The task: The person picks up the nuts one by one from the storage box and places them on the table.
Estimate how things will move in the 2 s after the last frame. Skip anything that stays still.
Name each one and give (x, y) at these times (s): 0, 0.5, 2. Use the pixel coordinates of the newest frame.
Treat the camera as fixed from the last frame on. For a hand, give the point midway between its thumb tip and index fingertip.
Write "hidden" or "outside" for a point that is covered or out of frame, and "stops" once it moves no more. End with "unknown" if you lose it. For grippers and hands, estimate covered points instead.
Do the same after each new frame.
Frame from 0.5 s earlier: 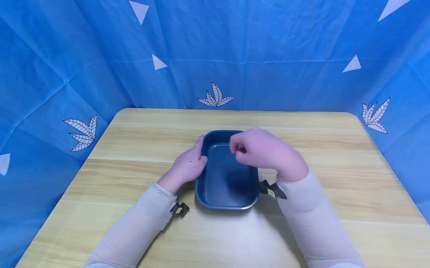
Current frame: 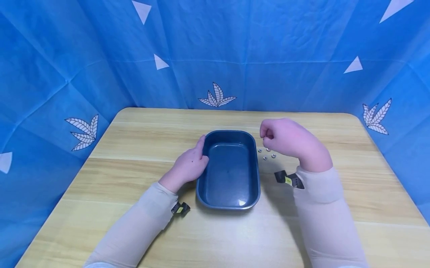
right hand: (264, 139) (275, 139) unknown

